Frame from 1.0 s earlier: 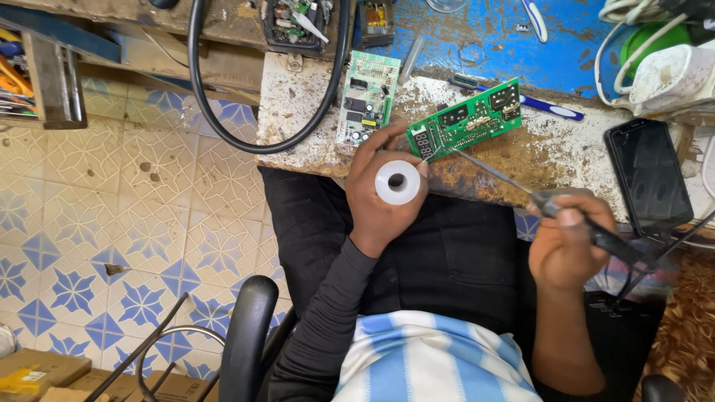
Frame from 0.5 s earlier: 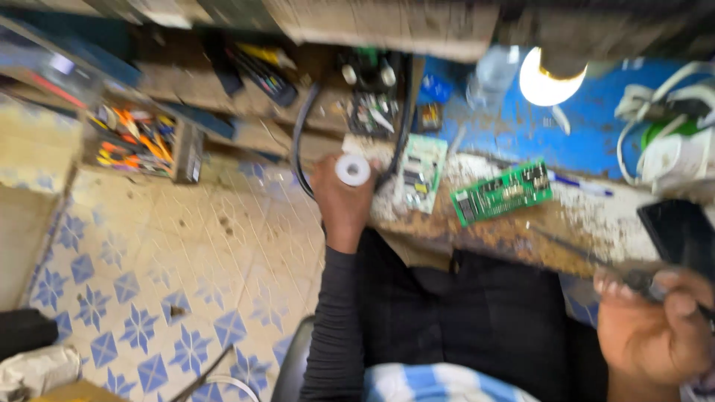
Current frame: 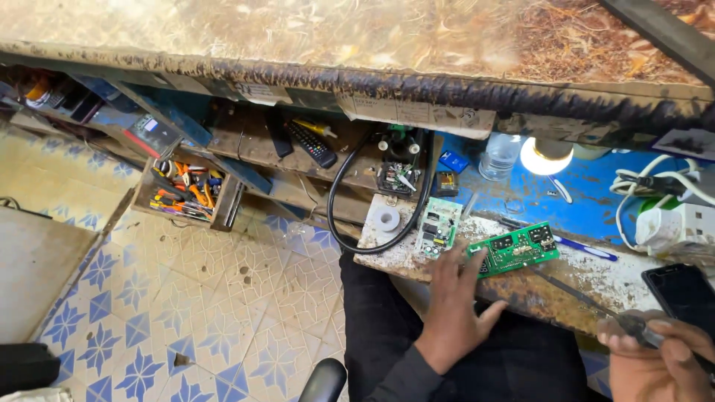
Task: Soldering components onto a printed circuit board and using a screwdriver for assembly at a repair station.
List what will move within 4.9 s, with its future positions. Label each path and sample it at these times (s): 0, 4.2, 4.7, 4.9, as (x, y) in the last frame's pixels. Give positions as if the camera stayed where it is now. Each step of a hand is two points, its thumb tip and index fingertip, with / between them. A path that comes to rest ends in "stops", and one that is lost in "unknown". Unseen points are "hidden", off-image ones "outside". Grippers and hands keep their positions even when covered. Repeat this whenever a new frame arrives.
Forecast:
green circuit board with digit display: (514, 249) hidden (479, 333) (478, 332)

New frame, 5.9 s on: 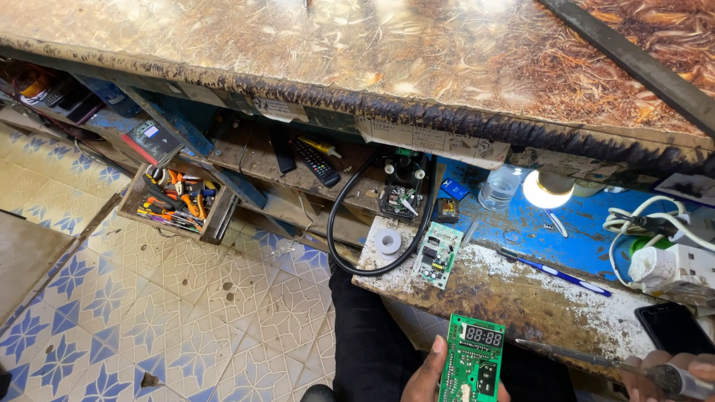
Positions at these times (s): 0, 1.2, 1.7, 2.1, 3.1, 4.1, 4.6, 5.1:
green circuit board with digit display: (473, 365) (475, 370) (474, 388) (470, 389) (470, 392) (470, 392) (472, 382) (476, 378)
soldering iron: (661, 377) (660, 380) (648, 379) outside outside (607, 401) (603, 393) (608, 393)
left hand: (438, 334)/(465, 346) (438, 337)/(454, 353) (443, 342)/outside (433, 347)/(504, 396) (443, 352)/(497, 389) (442, 351)/outside (438, 348)/(497, 372) (446, 343)/(504, 379)
right hand: (691, 395)/(688, 378) (692, 387)/(678, 393) (714, 397)/(677, 376) outside outside outside outside/(629, 377) (658, 400)/(631, 374)

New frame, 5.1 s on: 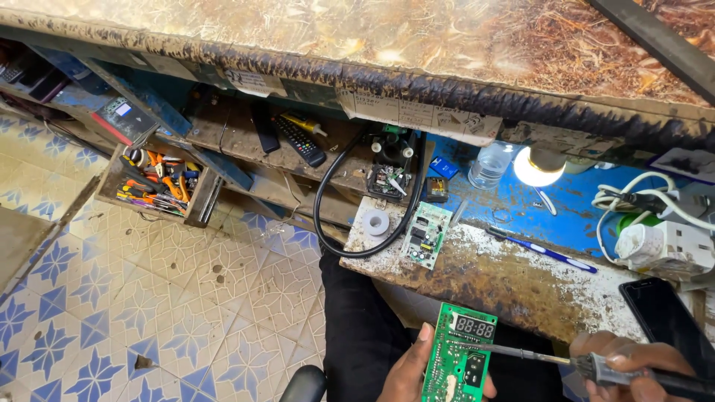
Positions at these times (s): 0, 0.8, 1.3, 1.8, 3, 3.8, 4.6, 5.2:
green circuit board with digit display: (459, 358) (307, 274) (355, 293) (413, 339) (429, 346) (428, 347) (429, 351) (434, 360)
soldering iron: (588, 366) hidden hidden outside outside outside outside (594, 375)
left hand: (430, 325)/(487, 359) (268, 244)/(351, 255) (321, 287)/(362, 251) (369, 314)/(449, 335) (387, 326)/(447, 318) (388, 323)/(460, 339) (384, 327)/(465, 351) (407, 329)/(468, 361)

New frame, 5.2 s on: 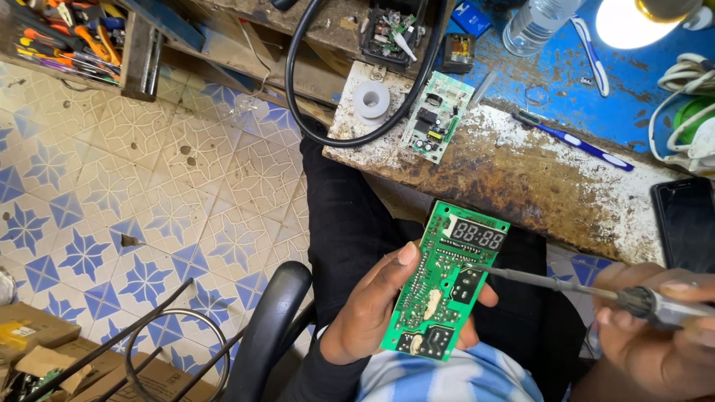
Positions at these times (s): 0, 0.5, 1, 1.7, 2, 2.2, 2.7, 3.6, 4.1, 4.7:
green circuit board with digit display: (445, 281) (446, 285) (446, 288) (441, 287) (443, 289) (445, 289) (445, 291) stops
soldering iron: (635, 300) (612, 294) (611, 302) (622, 308) (632, 316) (641, 321) (639, 323) stops
left hand: (414, 246)/(484, 282) (421, 254)/(480, 258) (420, 257)/(479, 260) (411, 247)/(481, 266) (413, 250)/(480, 269) (413, 251)/(478, 270) (412, 252)/(479, 264) (408, 253)/(481, 258) (411, 255)/(482, 267) (412, 261)/(483, 273)
right hand: (702, 325)/(661, 292) (677, 311)/(647, 291) (665, 319)/(648, 297) (670, 327)/(649, 307) (693, 341)/(658, 317) (701, 350)/(668, 319) (699, 352)/(666, 324) (683, 346)/(668, 321) (690, 348)/(661, 323) (697, 354)/(661, 323)

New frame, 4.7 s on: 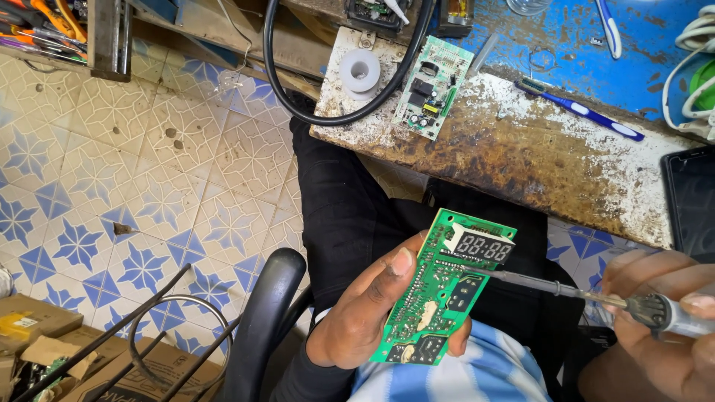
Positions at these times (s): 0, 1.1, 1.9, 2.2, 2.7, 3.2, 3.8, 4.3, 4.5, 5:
soldering iron: (647, 309) (635, 313) (634, 315) (668, 322) (655, 301) (649, 309) (635, 306) (639, 308) (638, 307) (643, 322)
left hand: (406, 253)/(483, 261) (406, 254)/(465, 250) (410, 256)/(455, 255) (400, 251)/(447, 259) (403, 252)/(454, 261) (417, 253)/(461, 262) stops
right hand: (710, 338)/(673, 306) (698, 345)/(669, 312) (669, 332)/(653, 319) (634, 306)/(641, 310) (712, 356)/(666, 302) (712, 354)/(663, 320) (697, 334)/(661, 304) (702, 335)/(666, 307) (694, 331)/(661, 302) (699, 359)/(651, 324)

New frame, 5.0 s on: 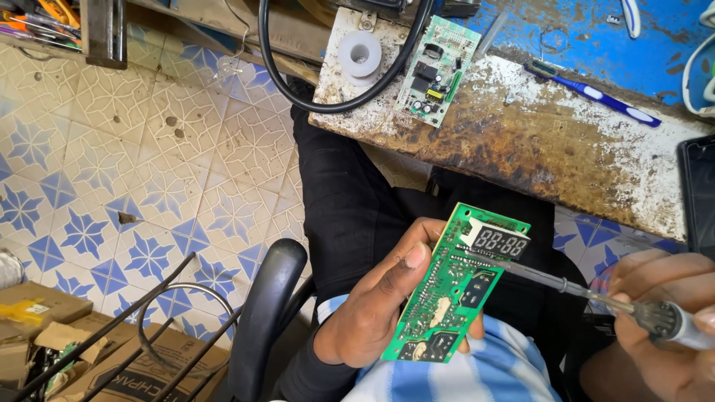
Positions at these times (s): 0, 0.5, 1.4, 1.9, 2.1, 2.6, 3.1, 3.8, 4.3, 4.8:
green circuit board with digit display: (456, 284) (450, 274) (455, 230) (505, 267) (533, 268) (537, 301) (567, 309) (550, 292) (549, 292) (539, 270)
soldering iron: (654, 318) (618, 334) (689, 284) (605, 238) (648, 253) (644, 301) (679, 306) (650, 286) (649, 281) (634, 260)
small pale green circuit board: (438, 71) (438, 71) (438, 71) (438, 71) (438, 71) (438, 71) (438, 71) (443, 73) (466, 101) (490, 88)
left hand: (417, 251)/(464, 257) (411, 242)/(464, 243) (418, 234)/(443, 213) (523, 329)/(497, 239) (511, 306)/(495, 221) outside (519, 191)/(520, 174) (454, 115)/(407, 66) (462, 143)/(432, 101) (456, 143)/(438, 108)
right hand: (713, 358)/(662, 321) (656, 391)/(650, 351) (641, 281)/(645, 292) (514, 322)/(586, 265) (628, 276)/(578, 244) (524, 344)/(646, 327) (551, 361)/(677, 328) (546, 343)/(649, 309) (541, 339)/(646, 302) (528, 317)/(623, 276)

